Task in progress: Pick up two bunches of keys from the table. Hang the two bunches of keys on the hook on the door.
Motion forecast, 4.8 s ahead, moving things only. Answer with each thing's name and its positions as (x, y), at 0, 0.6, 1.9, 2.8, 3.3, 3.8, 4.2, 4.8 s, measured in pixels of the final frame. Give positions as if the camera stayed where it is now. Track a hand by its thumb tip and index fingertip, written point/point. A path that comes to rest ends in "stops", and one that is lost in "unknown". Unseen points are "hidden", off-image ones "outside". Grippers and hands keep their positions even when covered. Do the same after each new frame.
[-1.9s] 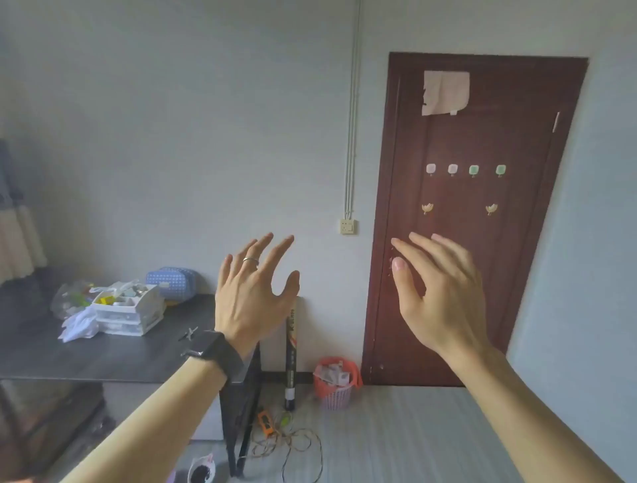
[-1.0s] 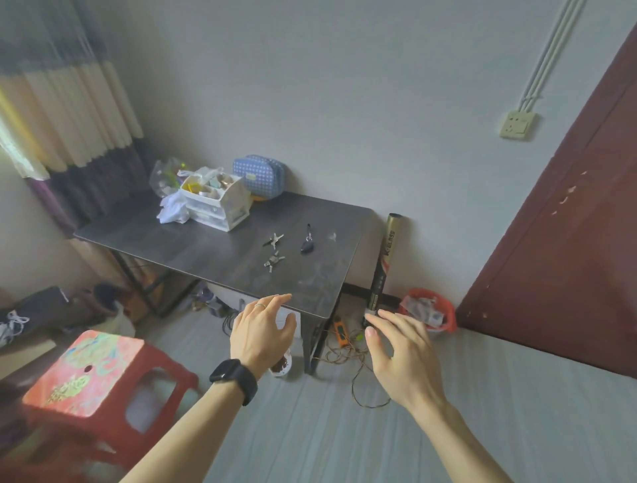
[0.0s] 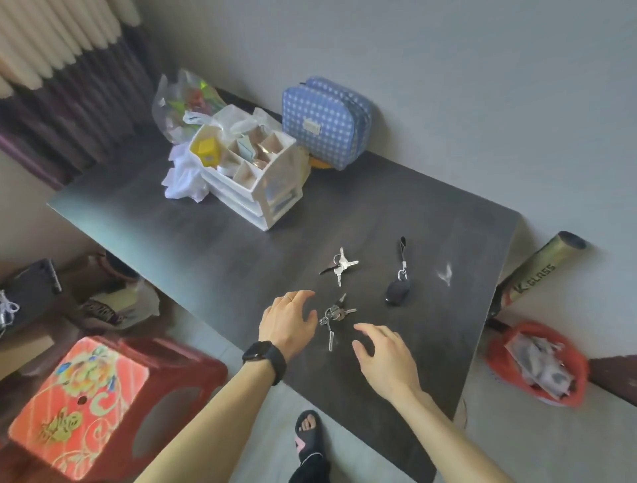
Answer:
small bunch of silver keys: (340, 265) (342, 265) outside hidden hidden hidden hidden hidden
key bunch with black-headed key: (334, 316) (328, 321) outside hidden hidden hidden hidden hidden
left hand: (312, 311)/(312, 293) (335, 256)/(333, 256) outside unknown
right hand: (356, 340)/(354, 325) (335, 331)/(329, 316) outside unknown

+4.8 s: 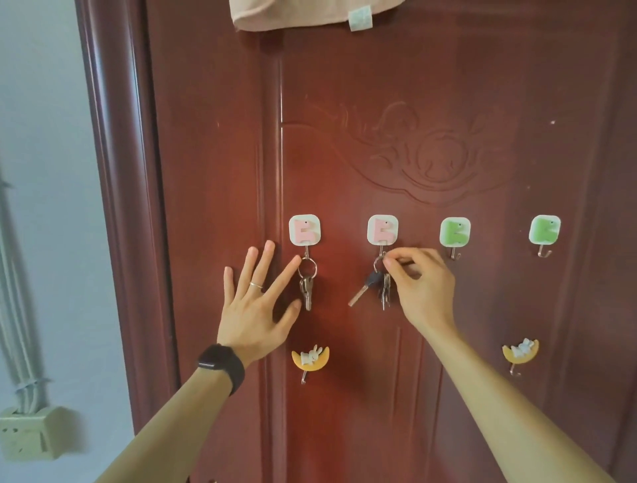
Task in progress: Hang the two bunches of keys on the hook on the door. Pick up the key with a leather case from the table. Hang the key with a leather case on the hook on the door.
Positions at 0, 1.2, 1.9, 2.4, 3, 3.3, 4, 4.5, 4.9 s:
left hand: (294, 300)/(292, 257) outside unknown
right hand: (387, 261)/(384, 259) outside outside outside outside outside outside outside outside

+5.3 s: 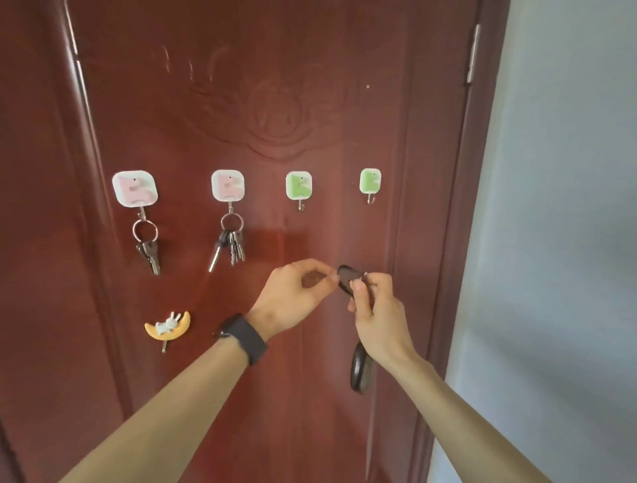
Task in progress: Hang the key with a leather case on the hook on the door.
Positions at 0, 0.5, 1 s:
black leather-cased key with strap: (360, 357) (334, 270) (318, 281)
left hand: (335, 276)/(337, 278) (280, 230)/(268, 187) (279, 231)/(268, 188)
right hand: (359, 283)/(360, 287) (321, 206)/(322, 212) (305, 227)/(309, 233)

